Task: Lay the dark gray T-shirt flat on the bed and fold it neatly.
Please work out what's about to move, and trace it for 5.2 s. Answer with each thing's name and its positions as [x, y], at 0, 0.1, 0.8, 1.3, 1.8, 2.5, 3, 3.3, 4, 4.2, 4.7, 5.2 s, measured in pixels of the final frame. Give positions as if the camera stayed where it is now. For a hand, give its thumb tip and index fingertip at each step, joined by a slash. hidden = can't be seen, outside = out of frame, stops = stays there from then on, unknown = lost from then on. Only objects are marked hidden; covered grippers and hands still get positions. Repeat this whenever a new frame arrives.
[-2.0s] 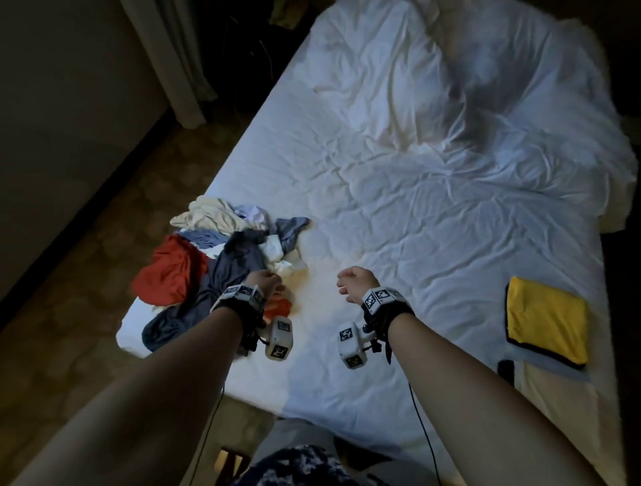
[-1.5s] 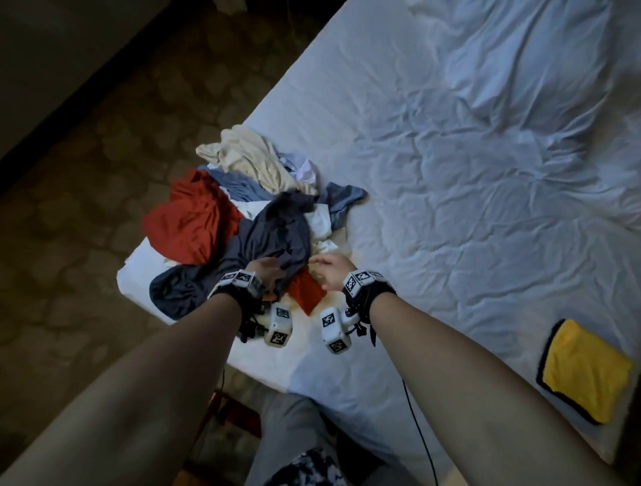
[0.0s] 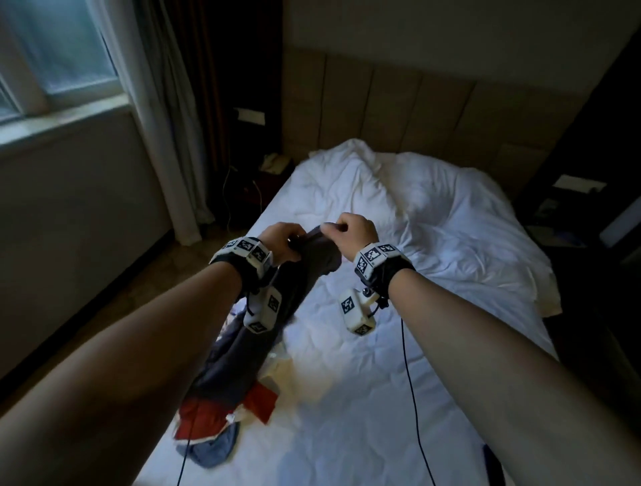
dark gray T-shirt: [262, 336] [297, 316] [621, 401] [586, 390] [499, 331] [503, 318] [494, 336] [467, 338] [381, 391] [377, 367] [368, 366] [362, 382]
left hand: [298, 259]/[304, 245] [316, 248]/[320, 236] [530, 250]/[523, 225] [614, 220]/[578, 220] [492, 181]/[494, 171] [449, 169]/[440, 168] [425, 170]/[431, 158] [390, 186]/[393, 186] [342, 254]/[345, 264] [346, 264]/[345, 266] [348, 291]/[346, 291] [337, 343]/[338, 347]
right hand: [323, 228]/[342, 236] [347, 206]/[370, 219] [618, 170]/[638, 200] outside outside outside outside/[634, 204] [601, 227]/[600, 253] [485, 295]/[489, 305] [448, 289]/[452, 298] [409, 305]/[411, 313] [401, 361]/[396, 361]

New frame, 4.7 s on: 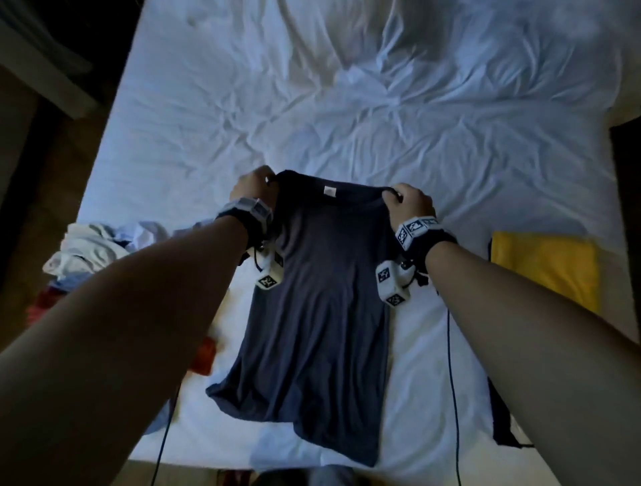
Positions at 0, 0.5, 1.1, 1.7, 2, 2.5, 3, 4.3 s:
dark gray T-shirt: [320, 311] [318, 321] [314, 312] [292, 362] [260, 422] outside outside hidden
left hand: [276, 184]/[276, 183] [275, 272]/[276, 278] [245, 390]/[232, 381] [211, 399]/[205, 389] [163, 406]/[163, 387] outside unknown
right hand: [388, 192]/[392, 204] [377, 281]/[369, 278] [366, 428]/[371, 435] [377, 445]/[362, 439] [372, 469]/[381, 443] outside unknown

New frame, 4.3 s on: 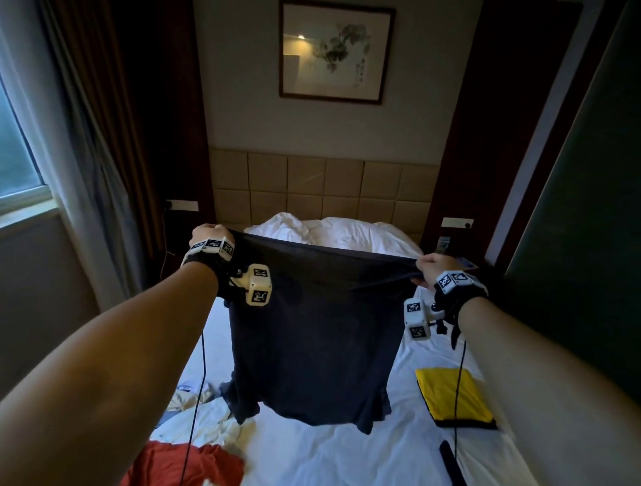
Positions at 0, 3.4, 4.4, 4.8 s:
dark gray T-shirt: [316, 331] hidden hidden [320, 452]

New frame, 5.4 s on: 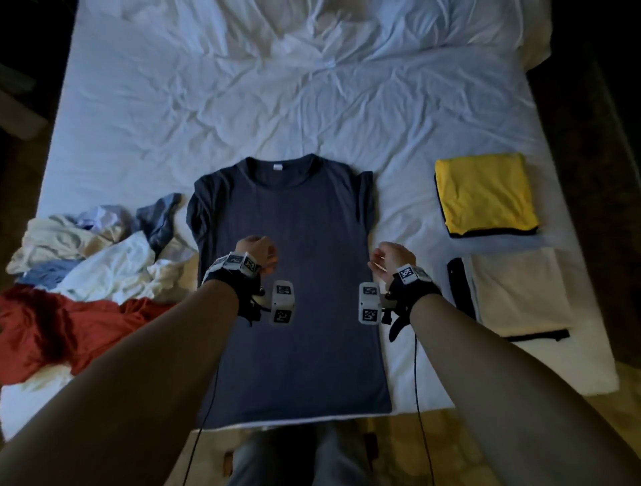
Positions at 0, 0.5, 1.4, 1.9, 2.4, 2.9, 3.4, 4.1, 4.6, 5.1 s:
dark gray T-shirt: [295, 286] [295, 286] [300, 269] [298, 278] [293, 286] [293, 286] [293, 286] [295, 284] [295, 281] [287, 279]
left hand: [267, 241]/[272, 243] [321, 188]/[325, 189] [337, 174]/[341, 175] [345, 183]/[347, 183] [331, 188]/[336, 190] [233, 209]/[239, 216] [196, 209]/[193, 215] [182, 204]/[179, 216] [188, 205]/[184, 217] [165, 200]/[165, 199]
right hand: [381, 249]/[377, 249] [373, 198]/[373, 194] [391, 176]/[388, 180] [389, 214]/[413, 200] [398, 216]/[404, 208] [299, 203]/[295, 200] [238, 215]/[233, 212] [217, 223]/[209, 223] [217, 225]/[211, 222] [210, 222]/[207, 221]

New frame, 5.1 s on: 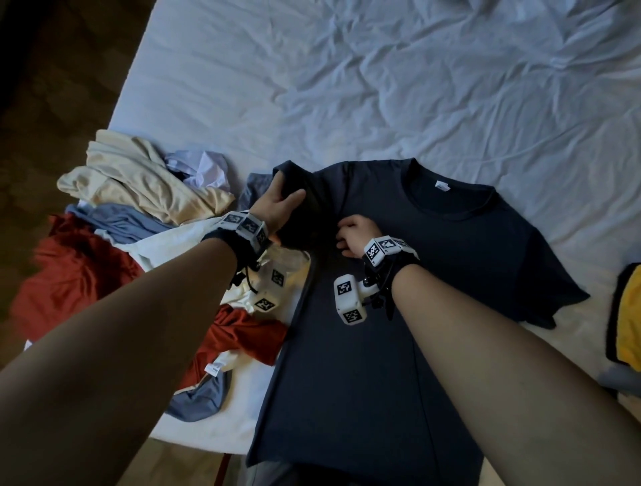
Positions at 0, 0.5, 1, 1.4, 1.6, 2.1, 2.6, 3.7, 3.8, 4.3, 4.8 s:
left hand: [309, 189]/[297, 178] [267, 194]/[266, 197] [291, 200]/[278, 206] [278, 193]/[266, 192] [277, 188]/[275, 183] [293, 183]/[296, 185] [285, 215]/[260, 181] [292, 206]/[284, 197] [284, 197]/[280, 201] [341, 181]/[344, 195] [342, 219]/[330, 218]
right hand: [341, 230]/[336, 225] [336, 235]/[333, 223] [337, 227]/[331, 220] [340, 226]/[335, 218] [340, 226]/[335, 218] [341, 225]/[335, 217] [318, 222]/[312, 214] [330, 225]/[327, 216] [331, 226]/[328, 217] [344, 197]/[338, 201] [379, 235]/[400, 200]

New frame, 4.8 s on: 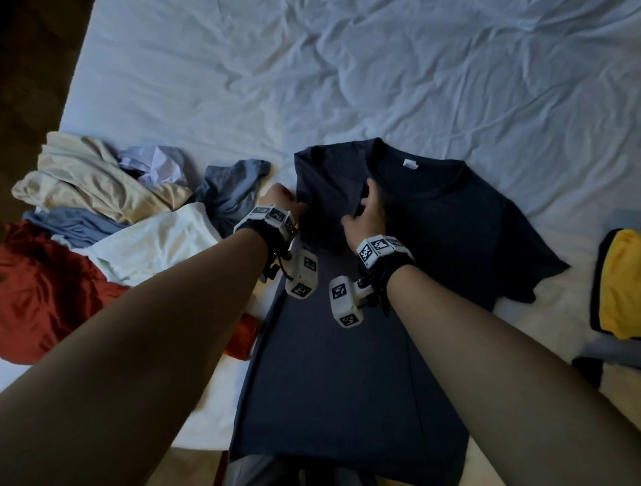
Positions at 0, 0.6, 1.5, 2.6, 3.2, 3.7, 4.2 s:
dark gray T-shirt: [369, 306] [386, 313] [420, 308] [412, 313] [410, 301] [408, 310] [380, 301]
left hand: [307, 207]/[294, 206] [387, 213]/[388, 219] [481, 245]/[484, 250] [473, 229]/[460, 220] [510, 233]/[517, 228] [484, 211]/[466, 197] [422, 185]/[412, 175]
right hand: [346, 220]/[366, 182] [440, 243]/[435, 231] [524, 263]/[517, 258] [533, 259]/[528, 259] [478, 278]/[485, 287] [474, 270]/[480, 270] [428, 257]/[430, 255]

